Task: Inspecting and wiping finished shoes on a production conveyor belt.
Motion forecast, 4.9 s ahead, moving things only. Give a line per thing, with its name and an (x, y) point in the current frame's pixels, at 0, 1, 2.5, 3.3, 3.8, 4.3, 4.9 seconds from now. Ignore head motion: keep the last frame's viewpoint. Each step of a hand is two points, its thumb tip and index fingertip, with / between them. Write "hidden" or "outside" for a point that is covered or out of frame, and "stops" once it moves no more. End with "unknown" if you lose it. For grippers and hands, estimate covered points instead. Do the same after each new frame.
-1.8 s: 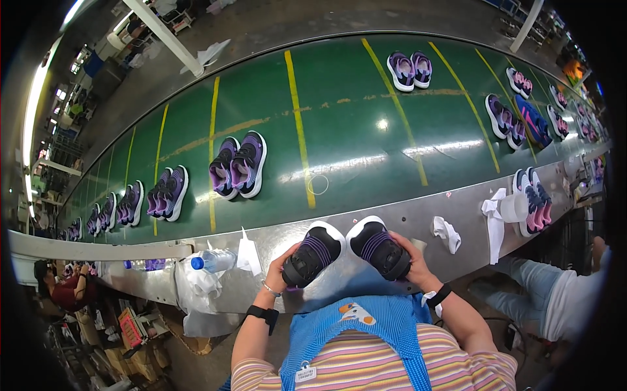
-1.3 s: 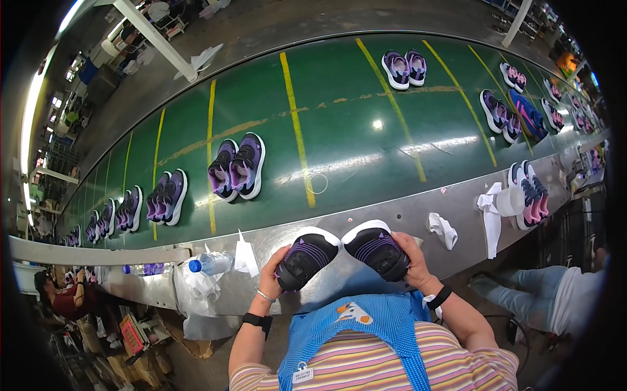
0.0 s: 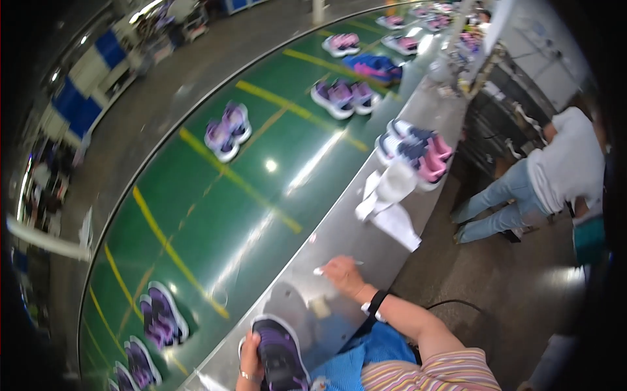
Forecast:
black and purple sneaker, left foot: hidden (250, 355) (250, 355) (257, 390) outside outside outside
black and purple sneaker, right foot: (281, 354) (303, 334) (276, 379) (242, 365) stops
small white wiping cloth: (319, 271) (410, 174) (332, 378) (246, 388) outside outside outside
left hand: (256, 335)/(263, 328) (294, 317)/(295, 305) (283, 357)/(291, 348) outside/(227, 363) outside/(228, 385) outside/(234, 389) outside
right hand: (331, 271)/(327, 263) (413, 180)/(408, 175) (341, 363)/(336, 365) (256, 380)/(250, 374) outside/(225, 386) outside outside

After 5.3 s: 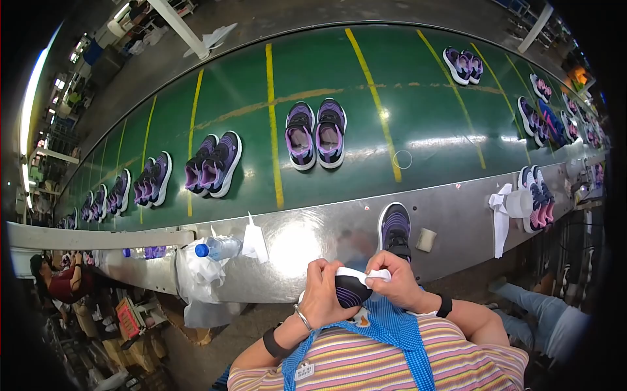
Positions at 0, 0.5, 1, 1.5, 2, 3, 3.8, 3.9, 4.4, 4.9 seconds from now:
black and purple sneaker, left foot: (350, 288) (365, 294) (344, 246) (344, 250) (339, 242) (308, 257) (318, 251) (318, 252) (308, 249) (302, 249)
black and purple sneaker, right foot: (395, 235) (395, 235) (395, 235) (391, 251) (385, 240) (380, 256) (360, 245) (363, 246) (362, 240) (359, 232)
small white wiping cloth: (378, 276) (368, 254) (473, 207) (458, 229) stops
left hand: (354, 302)/(338, 262) (355, 313)/(341, 252) (335, 239)/(304, 222) (330, 262)/(333, 251) (332, 251)/(343, 248) (300, 266)/(290, 241) (312, 269)/(295, 243) (307, 260)/(298, 241) (296, 243)/(297, 233) (281, 236)/(298, 236)
right hand: (367, 281)/(371, 272) (359, 258)/(357, 259) (444, 233)/(458, 208) (393, 270)/(390, 243) (388, 250)/(378, 242) (393, 271)/(397, 247) (373, 263)/(385, 233) (372, 256)/(378, 233) (373, 236)/(374, 221) (385, 220)/(372, 216)

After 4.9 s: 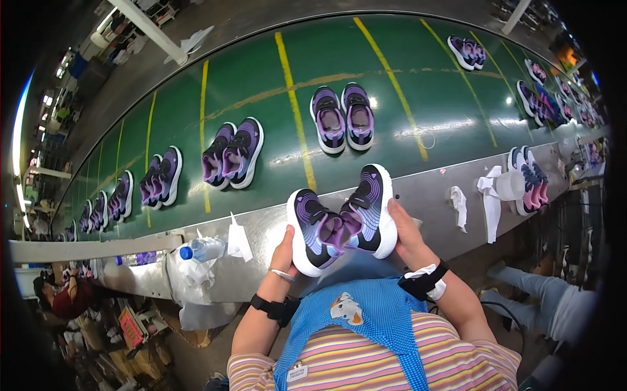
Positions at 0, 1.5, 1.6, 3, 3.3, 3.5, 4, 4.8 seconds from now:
black and purple sneaker, left foot: (313, 233) (449, 86) stops
black and purple sneaker, right foot: (368, 212) (476, 99) stops
black and purple sneaker, left foot: (328, 119) (335, 106) (336, 107) (303, 243) (301, 248) (298, 256) (291, 253) (267, 261)
black and purple sneaker, right foot: (358, 116) (370, 109) (369, 109) (347, 243) (346, 244) (345, 244) (342, 245) (338, 257)
left hand: (289, 224)/(306, 224) (359, 155)/(349, 142) (358, 158)/(348, 144) (300, 255)/(313, 250) (296, 256)/(309, 247) (284, 268)/(295, 256) (298, 242)/(305, 225) (263, 271)/(261, 248)
right hand: (391, 200)/(377, 198) (471, 103)/(472, 88) (486, 108)/(490, 95) (356, 253)/(347, 245) unknown

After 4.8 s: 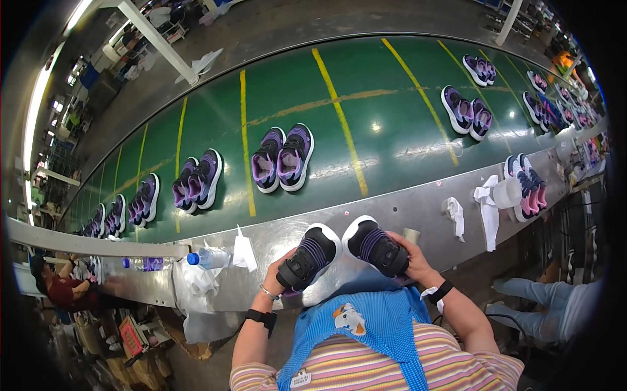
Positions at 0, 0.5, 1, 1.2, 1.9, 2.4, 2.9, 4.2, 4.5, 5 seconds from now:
black and purple sneaker, left foot: (310, 257) (299, 252) (304, 254) (302, 255) (291, 248) (286, 249) (286, 247) (367, 62) (359, 64) (359, 64)
black and purple sneaker, right foot: (375, 247) (365, 244) (349, 245) (346, 246) (342, 234) (338, 234) (336, 234) (387, 55) (383, 63) (383, 63)
black and purple sneaker, left foot: (267, 159) (267, 159) (267, 159) (267, 159) (267, 159) (267, 159) (267, 159) (277, 152) (261, 197) (273, 251)
black and purple sneaker, right foot: (295, 156) (295, 156) (295, 156) (295, 156) (295, 156) (295, 156) (295, 156) (305, 152) (292, 194) (304, 245)
left hand: (300, 269)/(299, 249) (287, 271)/(276, 245) (296, 261)/(289, 248) (294, 257)/(295, 244) (277, 241)/(284, 235) (270, 240)/(283, 236) (271, 239)/(288, 237) (299, 200)/(294, 183) (297, 256)/(289, 239) (278, 278)/(265, 255)
right hand: (389, 257)/(386, 234) (383, 264)/(388, 232) (361, 250)/(363, 232) (357, 248)/(356, 231) (360, 223)/(353, 221) (359, 222)/(349, 222) (364, 221)/(349, 221) (381, 92)/(380, 76) (333, 205)/(334, 188) (320, 273)/(328, 243)

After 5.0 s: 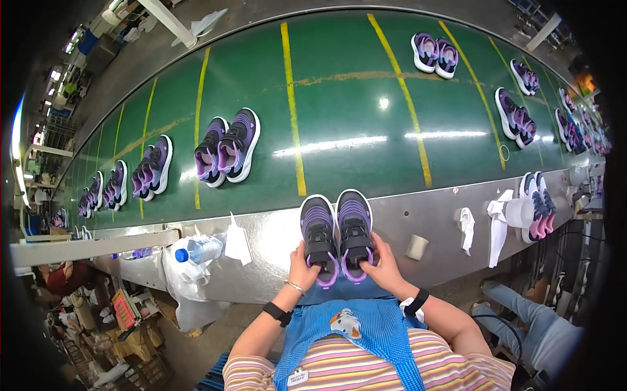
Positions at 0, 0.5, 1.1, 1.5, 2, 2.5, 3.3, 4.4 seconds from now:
black and purple sneaker, left foot: (318, 239) (319, 246) (322, 245) (311, 259) (293, 265) (302, 255) (281, 249) (291, 226)
black and purple sneaker, right foot: (355, 236) (370, 243) (369, 245) (372, 256) (373, 254) (349, 244) (351, 235) (332, 223)
left hand: (316, 266)/(302, 240) (311, 257)/(314, 243) (319, 246)/(326, 236) (305, 259)/(307, 242) (286, 270)/(275, 244) (311, 276)/(288, 246) (270, 232)/(284, 231) (273, 237)/(286, 232)
right hand: (363, 264)/(374, 233) (379, 267)/(372, 252) (373, 262)/(364, 256) (379, 259)/(369, 254) (384, 273)/(387, 244) (352, 272)/(369, 236) (359, 226)/(356, 219) (348, 252)/(347, 238)

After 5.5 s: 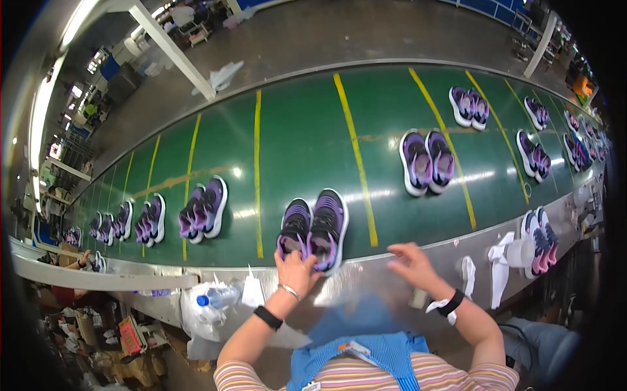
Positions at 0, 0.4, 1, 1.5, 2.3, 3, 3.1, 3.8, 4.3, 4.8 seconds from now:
black and purple sneaker, left foot: (295, 231) (320, 290) (327, 297) (324, 304) (299, 311) (276, 311) (277, 308) (284, 301) (281, 305) (265, 309)
black and purple sneaker, right foot: (327, 231) (355, 291) (367, 296) (367, 304) (361, 316) (338, 314) (335, 310) (313, 299) (320, 306) (306, 312)
left hand: (320, 275)/(315, 262) (319, 309)/(306, 293) (328, 297)/(338, 290) (326, 301)/(333, 292) (293, 313)/(291, 293) (270, 316)/(259, 298) (270, 318)/(260, 298) (295, 323)/(274, 297) (288, 320)/(283, 287) (274, 316)/(273, 287)
right hand: (391, 269)/(393, 245) (362, 311)/(374, 285) (373, 296)/(365, 289) (374, 302)/(365, 297) (378, 318)/(376, 294) (364, 322)/(367, 299) (360, 321)/(363, 298) (332, 323)/(345, 290) (335, 325)/(342, 288) (326, 325)/(334, 289)

